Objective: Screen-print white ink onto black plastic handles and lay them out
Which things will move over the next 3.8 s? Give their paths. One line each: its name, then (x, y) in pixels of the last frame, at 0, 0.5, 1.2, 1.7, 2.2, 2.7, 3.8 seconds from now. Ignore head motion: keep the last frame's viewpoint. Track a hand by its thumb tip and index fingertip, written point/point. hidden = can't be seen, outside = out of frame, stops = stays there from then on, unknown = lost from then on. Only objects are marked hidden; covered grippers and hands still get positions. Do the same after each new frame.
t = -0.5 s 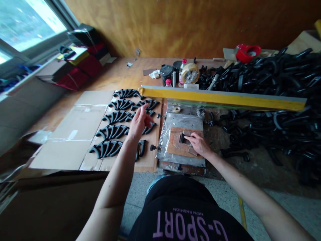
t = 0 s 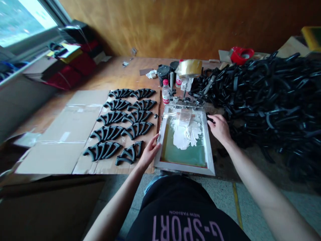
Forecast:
screen printing frame: (185, 141) (184, 138) (188, 135) (202, 99) stops
ink squeegee: (185, 117) (187, 143) (187, 108) hidden hidden hidden hidden
black plastic handle: hidden hidden hidden (183, 137) (112, 172) (118, 163) (121, 154)
left hand: (160, 143)/(159, 136) (162, 145)/(160, 139) (149, 124)/(159, 126) (167, 131)/(173, 133) (118, 165)/(124, 168) (124, 157)/(128, 167) (128, 151)/(130, 158)
right hand: (206, 122)/(205, 117) (190, 143)/(187, 146) (204, 103)/(205, 97) (187, 139)/(190, 141) (137, 151)/(138, 151) (139, 148)/(143, 149) (138, 146)/(138, 147)

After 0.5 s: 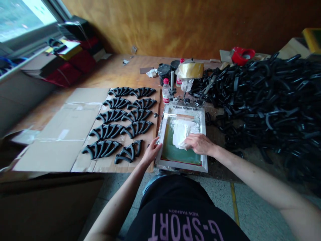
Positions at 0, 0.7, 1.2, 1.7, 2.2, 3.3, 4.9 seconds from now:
screen printing frame: (183, 138) (187, 134) (202, 98) stops
ink squeegee: (187, 143) (187, 108) hidden hidden hidden hidden hidden
flattened cardboard sheet: (89, 131) (89, 131) (89, 131) (89, 131) (89, 131) (89, 131) (39, 126)
black plastic handle: hidden hidden (183, 136) (111, 170) (117, 161) (120, 153) hidden
left hand: (162, 144)/(159, 138) (149, 123)/(159, 125) (167, 130)/(173, 132) (117, 163)/(123, 167) (124, 156)/(127, 166) (127, 150)/(129, 157) outside
right hand: (189, 143)/(186, 145) (204, 102)/(205, 96) (187, 139)/(189, 140) (136, 150)/(138, 149) (138, 147)/(143, 148) (137, 145)/(137, 145) (124, 129)/(123, 129)

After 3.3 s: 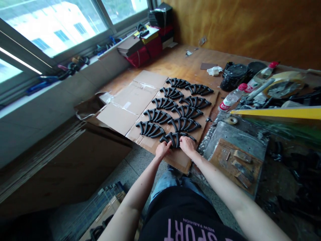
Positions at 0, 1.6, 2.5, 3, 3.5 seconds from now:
flattened cardboard sheet: (149, 112) (125, 96) (151, 110) (142, 104) (145, 109)
left hand: (172, 141)/(170, 148) (95, 114)/(94, 114) unknown
right hand: (183, 141)/(181, 141) (174, 120)/(174, 120) (184, 140)/(181, 134) (192, 102)/(194, 102) unknown

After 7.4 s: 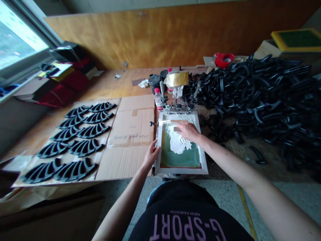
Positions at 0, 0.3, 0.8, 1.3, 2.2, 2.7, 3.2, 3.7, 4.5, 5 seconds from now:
screen printing frame: (181, 143) (181, 142) (183, 144) (188, 106) (188, 106) (180, 143) (179, 141) (181, 143) (185, 107) (185, 107)
ink squeegee: (178, 129) (184, 143) (179, 119) hidden hidden (179, 122) (183, 146) (177, 127) hidden hidden
black plastic handle: hidden hidden hidden (181, 142) (140, 153) stops
black plastic handle: hidden hidden hidden hidden (181, 142) hidden hidden hidden (163, 149) (136, 154)
left hand: (161, 146)/(158, 141) (160, 147)/(158, 142) (155, 140)/(156, 137) (158, 124)/(165, 128) (140, 110)/(149, 119) (159, 147)/(157, 140) (160, 148)/(158, 143) (158, 146)/(156, 140) (167, 148)/(171, 153) (141, 148)/(139, 154)
right hand: (178, 133)/(177, 131) (185, 147)/(184, 149) (182, 119)/(182, 108) (184, 144)/(186, 143) (187, 141)/(181, 139) (197, 125)/(196, 120) (185, 148)/(184, 150) (177, 132)/(174, 124) (178, 149)/(178, 150) (207, 142)/(204, 138)

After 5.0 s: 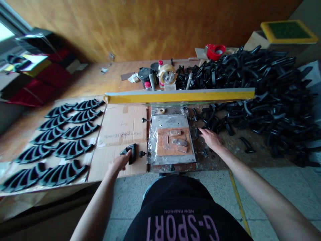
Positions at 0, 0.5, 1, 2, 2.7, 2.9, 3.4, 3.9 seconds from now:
screen printing frame: (176, 98) (177, 120) (173, 137) (176, 132) (182, 94) (182, 94) (180, 96) (174, 137)
ink squeegee: hidden (169, 100) (170, 127) (171, 107) stops
black plastic handle: (199, 133) (173, 138) hidden hidden (126, 153) (122, 159) (120, 159) (118, 159)
black plastic handle: hidden hidden hidden hidden hidden (211, 147) (173, 139) hidden
left hand: (133, 146)/(131, 152) (127, 116)/(144, 120) (153, 146)/(152, 141) (131, 128)/(144, 128) (135, 150)/(141, 154) (123, 158)/(127, 164) (124, 105)/(136, 107) (149, 148)/(149, 141)
right hand: (200, 136)/(197, 132) (183, 133)/(181, 132) (171, 131)/(170, 130) (190, 103)/(189, 100) (199, 142)/(192, 141) (216, 144)/(210, 142) (175, 138)/(173, 137) (194, 126)/(191, 124)

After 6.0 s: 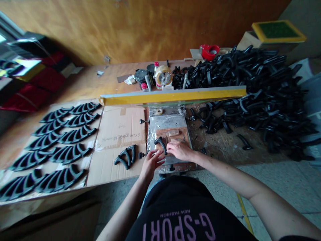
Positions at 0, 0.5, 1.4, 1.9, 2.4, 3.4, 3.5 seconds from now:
screen printing frame: (171, 98) (171, 98) (171, 98) (171, 135) (170, 137) (170, 115) (170, 100)
ink squeegee: (158, 109) (158, 109) (158, 109) (158, 109) (164, 137) (165, 100) hidden
black plastic handle: (162, 144) (158, 145) (120, 162) (106, 163) stops
black plastic handle: hidden (204, 123) (167, 139) hidden hidden (170, 138) (169, 138)
left hand: (161, 152)/(159, 152) (164, 149)/(162, 152) (122, 144)/(124, 148) (136, 132)/(145, 132) (152, 146)/(150, 142) (117, 110)/(137, 110) (124, 108)/(140, 107)
right hand: (166, 153)/(167, 155) (207, 125)/(204, 123) (170, 142)/(165, 137) (194, 122)/(191, 119) (175, 137)/(173, 140) (191, 114)/(192, 116) (180, 134)/(184, 133)

